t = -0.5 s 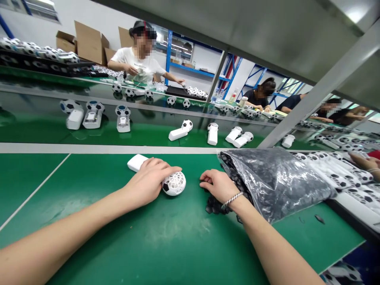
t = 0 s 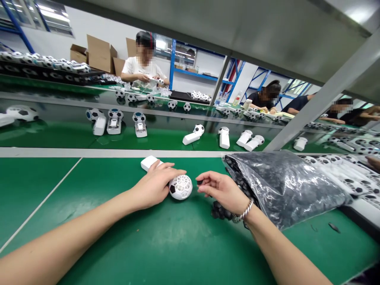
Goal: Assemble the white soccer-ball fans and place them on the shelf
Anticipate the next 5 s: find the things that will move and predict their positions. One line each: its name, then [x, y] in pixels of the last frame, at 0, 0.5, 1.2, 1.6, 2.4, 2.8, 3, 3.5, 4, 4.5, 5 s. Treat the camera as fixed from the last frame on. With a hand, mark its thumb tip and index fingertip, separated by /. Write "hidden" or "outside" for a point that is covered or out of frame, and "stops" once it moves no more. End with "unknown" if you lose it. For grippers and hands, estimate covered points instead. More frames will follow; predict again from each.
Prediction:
white soccer-ball handheld fan: [168, 178] [167, 178] [169, 179] [176, 180] [179, 180] [179, 180] [179, 180] [180, 180] [184, 178] [190, 188] [190, 191]
small black pentagon patch: [199, 183] [183, 197] [184, 197] hidden hidden hidden hidden hidden hidden hidden hidden
small black pentagon patch: hidden hidden hidden [209, 195] [197, 191] [183, 202] [185, 199] hidden hidden hidden hidden
small black pentagon patch: hidden hidden hidden hidden hidden hidden hidden hidden [210, 195] [200, 194] [190, 193]
left hand: [165, 186]/[186, 175] [185, 209]/[187, 175] [186, 208]/[187, 178] [187, 211]/[193, 184] [176, 208]/[192, 187] [180, 209]/[192, 184] [182, 206]/[193, 185] [183, 202]/[192, 184] [178, 199]/[185, 176] [179, 207]/[190, 185] [183, 205]/[190, 191]
right hand: [200, 186]/[197, 183] [191, 198]/[183, 198] [201, 199]/[203, 188] [215, 198]/[211, 199] [202, 191]/[197, 195] [190, 200]/[184, 203] [187, 200]/[186, 195] [184, 198]/[190, 187] [210, 196]/[211, 193] [202, 197]/[196, 193] [195, 194]/[188, 192]

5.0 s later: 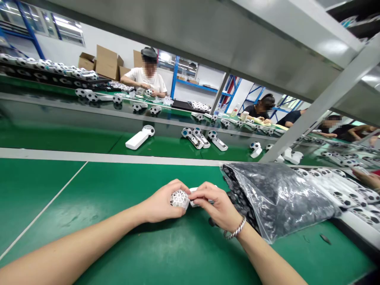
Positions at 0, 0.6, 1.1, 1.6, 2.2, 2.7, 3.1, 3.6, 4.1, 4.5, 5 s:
white soccer-ball handheld fan: [190, 197] [191, 197] [191, 199] [182, 187] [182, 187] [182, 183] [176, 185] [175, 185] [180, 182] [183, 142] [180, 137]
small black pentagon patch: [191, 199] [184, 209] hidden hidden hidden hidden hidden hidden hidden hidden hidden
left hand: [183, 211]/[190, 197] [186, 221]/[192, 195] [185, 214]/[191, 197] [170, 167]/[177, 176] [168, 166]/[172, 176] [190, 198]/[183, 181] [181, 185]/[178, 178] [181, 186]/[179, 178] [182, 185]/[181, 180] [183, 148]/[180, 149] [173, 139]/[168, 143]
right hand: [195, 200]/[189, 198] [191, 208]/[188, 214] [185, 208]/[191, 205] [192, 203]/[194, 180] [192, 207]/[189, 186] [187, 203]/[190, 184] [190, 206]/[186, 187] [198, 194]/[200, 182] [198, 194]/[200, 181] stops

